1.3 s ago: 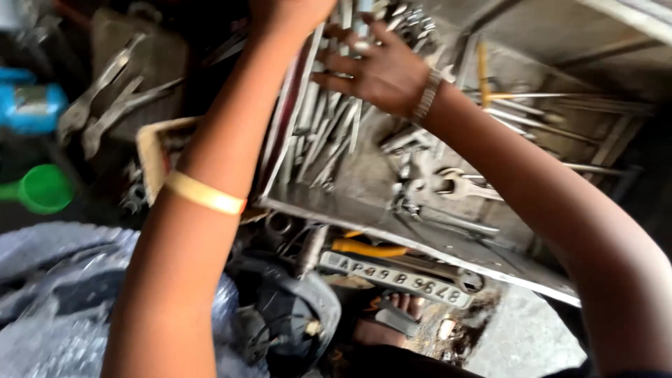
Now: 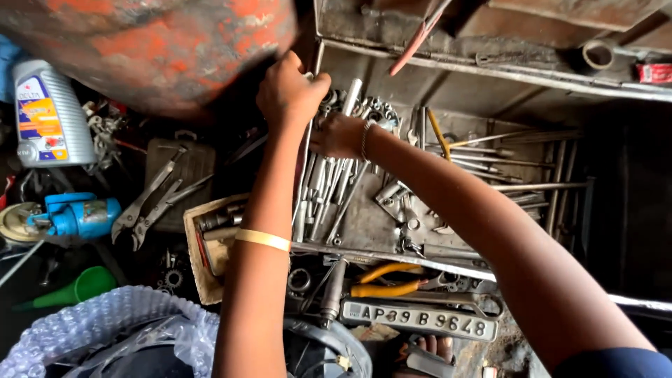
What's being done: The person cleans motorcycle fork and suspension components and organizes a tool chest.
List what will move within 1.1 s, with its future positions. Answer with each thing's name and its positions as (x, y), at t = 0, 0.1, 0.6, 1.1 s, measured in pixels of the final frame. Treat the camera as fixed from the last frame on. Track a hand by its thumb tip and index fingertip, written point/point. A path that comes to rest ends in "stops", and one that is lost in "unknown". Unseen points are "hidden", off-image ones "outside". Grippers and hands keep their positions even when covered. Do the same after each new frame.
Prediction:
long silver metal tube tool: (341, 124) (342, 123) (357, 120) (475, 247)
right hand: (323, 146)/(315, 138) (326, 149)/(322, 142) (341, 149)/(337, 140) (429, 224)/(421, 221)

